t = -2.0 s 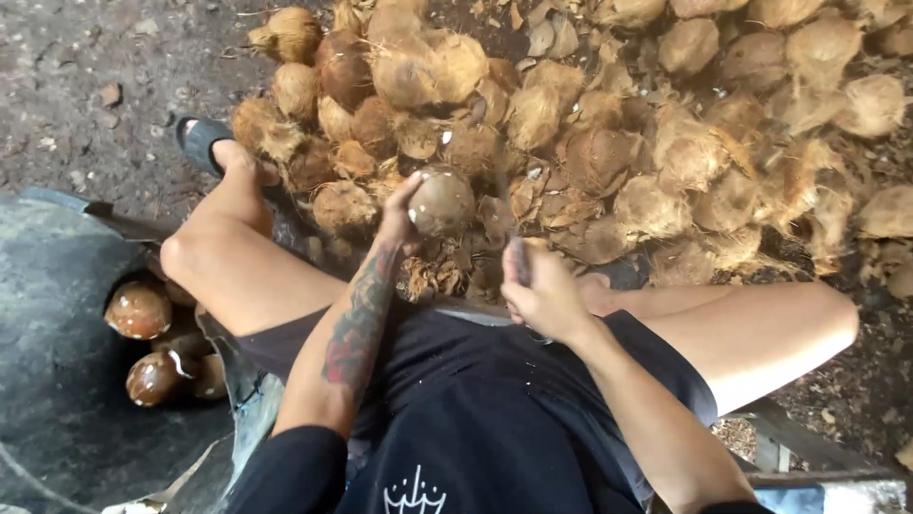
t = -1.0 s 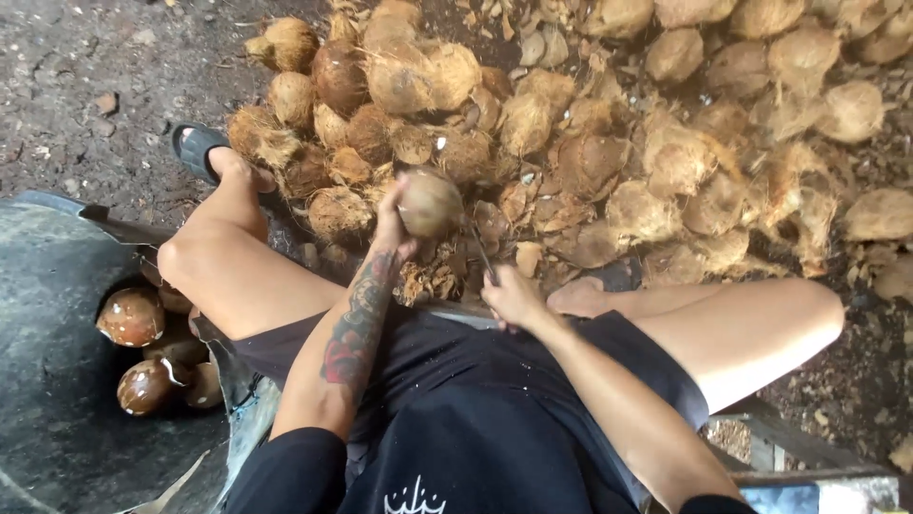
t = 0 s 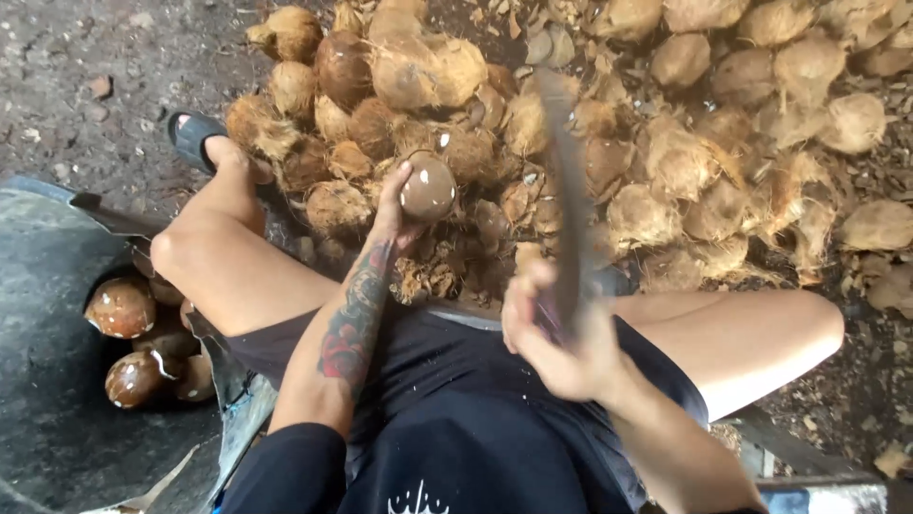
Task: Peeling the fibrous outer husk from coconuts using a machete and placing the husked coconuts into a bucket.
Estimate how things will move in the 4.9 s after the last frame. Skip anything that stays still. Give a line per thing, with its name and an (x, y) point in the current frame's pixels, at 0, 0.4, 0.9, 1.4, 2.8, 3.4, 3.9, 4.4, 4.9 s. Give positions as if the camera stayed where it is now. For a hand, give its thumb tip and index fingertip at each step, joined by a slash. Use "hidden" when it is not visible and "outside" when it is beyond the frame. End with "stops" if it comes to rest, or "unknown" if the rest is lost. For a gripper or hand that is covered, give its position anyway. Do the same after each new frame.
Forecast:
curved machete: (565, 207) (481, 251) (632, 322) (531, 216) (744, 378) (545, 194) (487, 242) (492, 247) (487, 236)
smooth coconut with white spots: (427, 188) (439, 208) (433, 205) (436, 206) (426, 203) (422, 190) (425, 187) (425, 191) (422, 181)
left hand: (403, 162)/(414, 165) (421, 176)/(433, 183) (413, 173)/(438, 175) (422, 170)/(443, 171) (417, 166)/(429, 176) (393, 160)/(418, 161) (397, 158)/(413, 161) (401, 159)/(412, 163) (378, 147)/(417, 154)
right hand: (501, 310)/(518, 327) (486, 299)/(492, 308) (520, 347)/(535, 351) (513, 268)/(517, 282) (510, 316)/(511, 317) (519, 283)/(522, 290) (490, 303)/(494, 294) (495, 296)/(500, 305) (494, 287)/(498, 290)

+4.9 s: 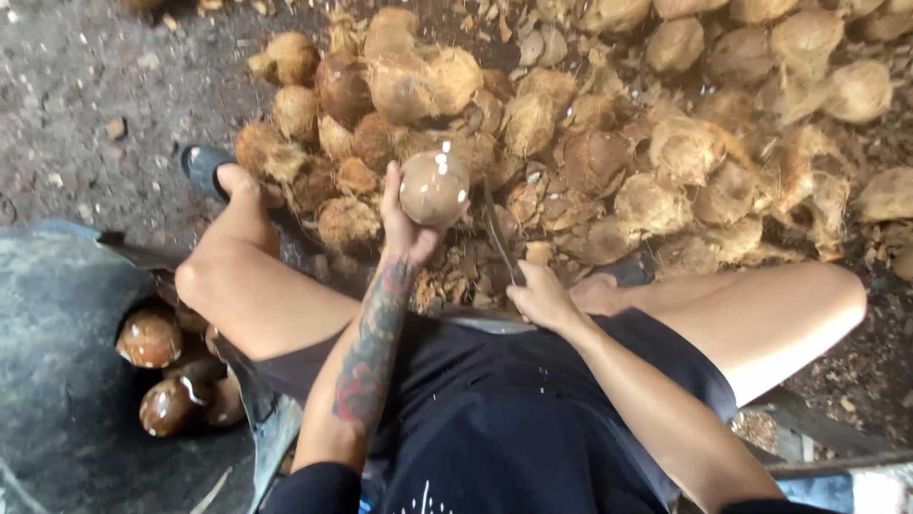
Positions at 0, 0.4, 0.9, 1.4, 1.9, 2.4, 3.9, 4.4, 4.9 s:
curved machete: (501, 240) (457, 243) (500, 246) (484, 273) (493, 246) (484, 243) (544, 220) (514, 263) (482, 239)
smooth coconut with white spots: (434, 190) (434, 201) (436, 197) (446, 213) (441, 205) (439, 203) (438, 211) (446, 203) (439, 211)
left hand: (390, 160)/(427, 163) (410, 177)/(428, 183) (405, 170)/(432, 177) (434, 186)/(439, 189) (429, 180)/(439, 176) (424, 179)/(438, 177) (408, 179)/(462, 180) (429, 181)/(447, 175) (421, 181)/(436, 185)
right hand: (510, 289)/(514, 292) (495, 304)/(495, 283) (506, 284)/(506, 285) (502, 309)/(514, 294) (512, 299)/(508, 294) (498, 300)/(498, 295) (523, 300)/(529, 305) (508, 292)/(512, 299) (490, 292)/(495, 256)

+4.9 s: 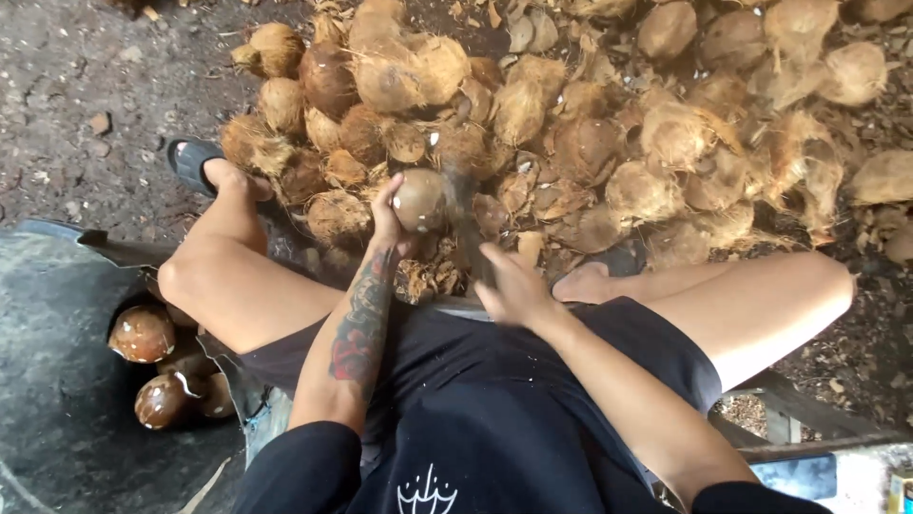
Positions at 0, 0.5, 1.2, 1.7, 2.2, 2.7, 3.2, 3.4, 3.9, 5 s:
curved machete: (465, 228) (617, 311) (513, 276) (618, 222) (521, 155) (510, 226) (490, 250) (517, 226) (489, 247) (564, 205)
smooth coconut with white spots: (421, 201) (431, 213) (428, 200) (422, 204) (417, 203) (417, 212) (427, 209) (425, 215) (434, 223) (423, 202)
left hand: (400, 172)/(417, 176) (417, 179)/(425, 186) (406, 170)/(423, 173) (403, 178)/(423, 181) (399, 174)/(412, 176) (383, 171)/(424, 169) (403, 180)/(428, 182) (403, 180)/(429, 185) (415, 189)/(432, 196) (400, 172)/(419, 180)
right hand: (475, 281)/(479, 245) (500, 286)/(506, 301) (483, 269)/(490, 281) (510, 268)/(522, 284) (513, 220)/(520, 261) (508, 265)/(513, 279) (493, 281)/(494, 290) (510, 269)/(513, 274) (515, 287)/(518, 290) (505, 249)/(508, 260)

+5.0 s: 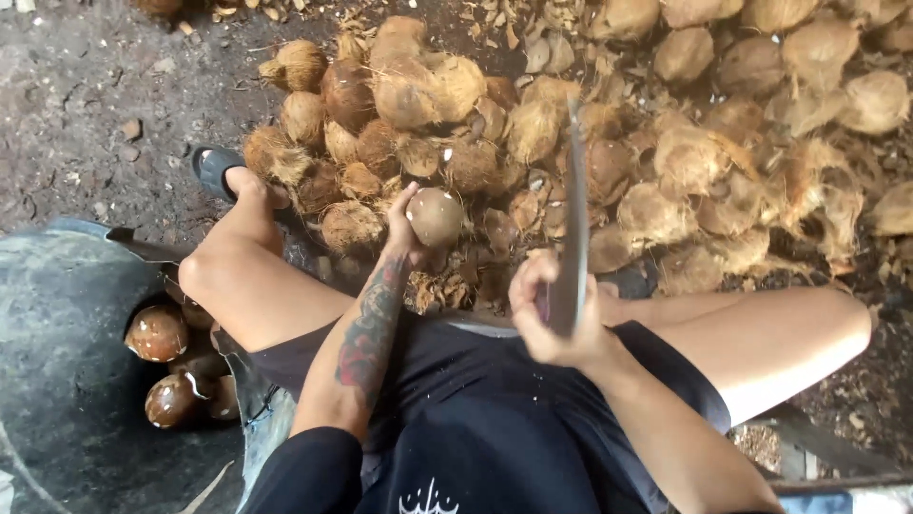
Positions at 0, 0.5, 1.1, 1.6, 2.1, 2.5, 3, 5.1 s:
curved machete: (573, 228) (500, 237) (504, 242) (488, 262) (555, 182) (646, 172) (634, 181) hidden
smooth coconut with white spots: (435, 217) (439, 215) (442, 222) (437, 224) (434, 234) (435, 252) (440, 226) (231, 331)
left hand: (414, 188)/(432, 196) (419, 175)/(443, 185) (452, 188)/(451, 196) (425, 183)/(447, 193) (421, 194)/(441, 205) (434, 206)/(447, 221) (419, 192)/(435, 204) (62, 279)/(10, 272)
right hand: (514, 268)/(516, 279) (515, 298)/(522, 263) (518, 307)/(516, 287) (519, 313)/(502, 295) (540, 232)/(549, 224) (634, 194)/(650, 191) (542, 158)/(548, 152) (299, 39)/(307, 24)

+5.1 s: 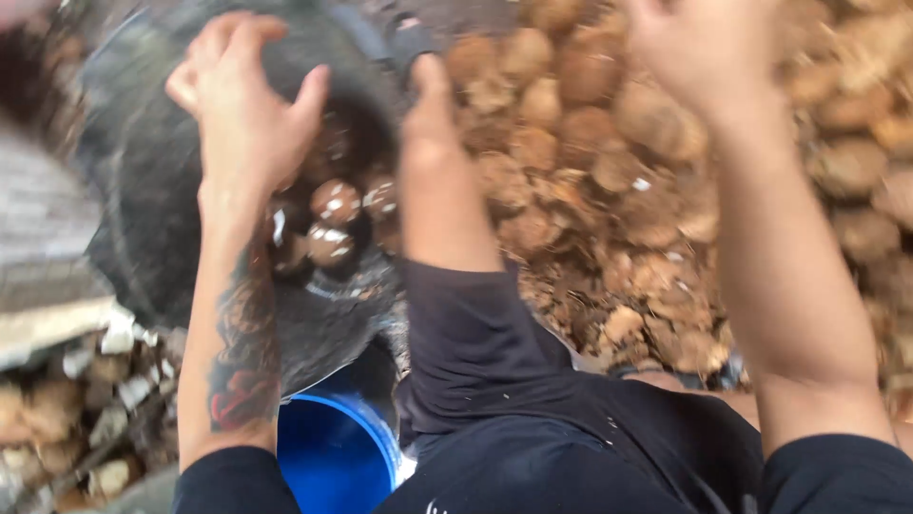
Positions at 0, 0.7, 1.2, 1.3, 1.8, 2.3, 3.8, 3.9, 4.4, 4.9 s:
curved machete: hidden (788, 318) (821, 315) (852, 289) outside (741, 329) (794, 311) (778, 313) (806, 326) (806, 326)
hairy brown coconut: (656, 117) (647, 105) (715, 86) (706, 77) (630, 214) (633, 217) (629, 258) (615, 260) (609, 282) (617, 286)
left hand: (326, 80)/(292, 41) (684, 114)/(608, 91) (693, 52)/(704, 72) (677, 58)/(705, 76) (612, 164)/(630, 179) (631, 191)/(613, 199) (652, 207)/(646, 227) (632, 212)/(625, 231) (633, 224)/(619, 239) (580, 276)/(637, 259)
right hand: (714, 17)/(728, 7) (712, 350)/(743, 368) (761, 329)/(759, 330) (764, 318)/(766, 317) (803, 378)/(792, 394) (659, 377)/(659, 395) (735, 337)/(752, 340) (731, 331)/(748, 341) (713, 247)/(709, 238) (810, 242)/(765, 263)

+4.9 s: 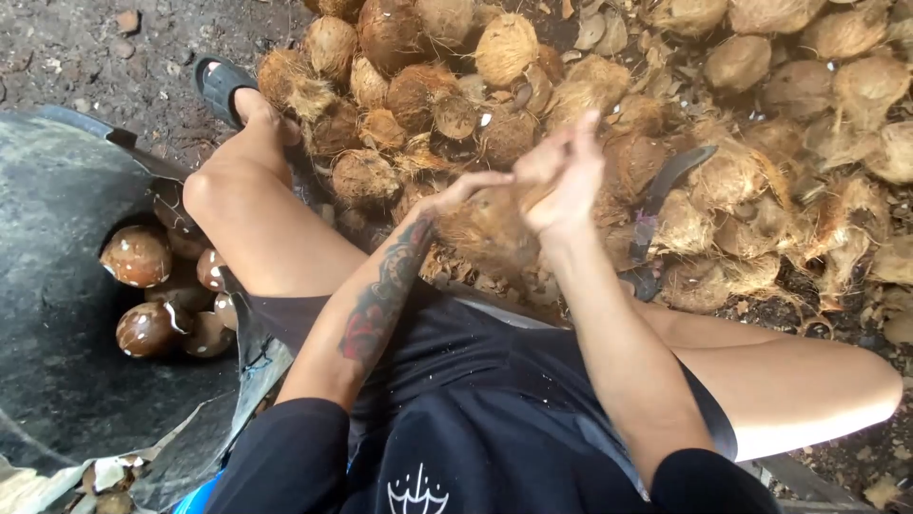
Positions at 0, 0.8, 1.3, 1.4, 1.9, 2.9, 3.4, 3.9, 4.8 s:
hairy brown coconut: (482, 226) (515, 185) (518, 191) (521, 181) (539, 227) (529, 220) (549, 226) (520, 185) (564, 198)
strip of fibrous coconut husk: hidden hidden hidden hidden (630, 173) (610, 197) (688, 171) (788, 184) outside
left hand: (463, 228)/(518, 187) (517, 128)/(505, 146) (518, 134)/(532, 173) (513, 134)/(537, 172) (550, 195)/(580, 151) (537, 168)/(544, 182) (532, 212)/(576, 185) (511, 152)/(533, 165) (547, 161)/(581, 167)
right hand: (591, 111)/(561, 150) (533, 157)/(541, 163) (592, 131)/(550, 187) (626, 135)/(581, 177) (821, 65)/(756, 108) (700, 137)/(631, 185) (816, 149)/(775, 176) (541, 196)/(579, 159) (837, 181)/(874, 176)

